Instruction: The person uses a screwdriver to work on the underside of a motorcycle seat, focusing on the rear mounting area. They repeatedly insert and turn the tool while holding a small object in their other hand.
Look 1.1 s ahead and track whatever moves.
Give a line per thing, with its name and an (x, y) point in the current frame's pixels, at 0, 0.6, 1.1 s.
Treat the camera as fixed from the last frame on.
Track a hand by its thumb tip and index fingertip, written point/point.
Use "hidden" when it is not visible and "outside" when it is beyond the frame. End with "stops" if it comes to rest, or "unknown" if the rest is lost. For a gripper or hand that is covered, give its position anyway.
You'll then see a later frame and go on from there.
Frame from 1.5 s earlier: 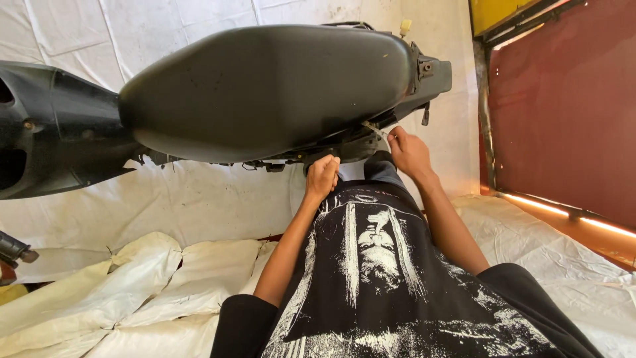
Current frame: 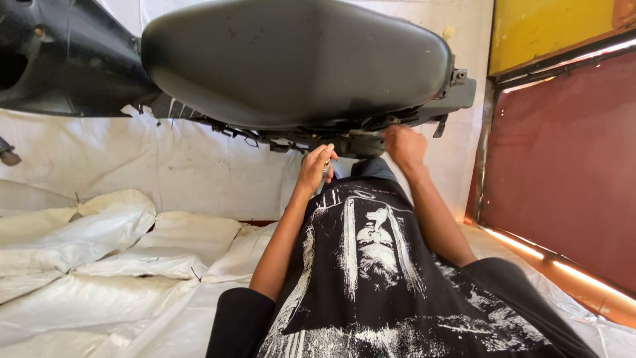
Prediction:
small bluish-handled screwdriver: (324, 174) (345, 187) (344, 195)
left hand: (331, 147)/(336, 160) (350, 164)/(354, 175) (348, 167)/(353, 176)
right hand: (387, 134)/(388, 135) (377, 139)/(379, 140) (372, 140)/(373, 141)

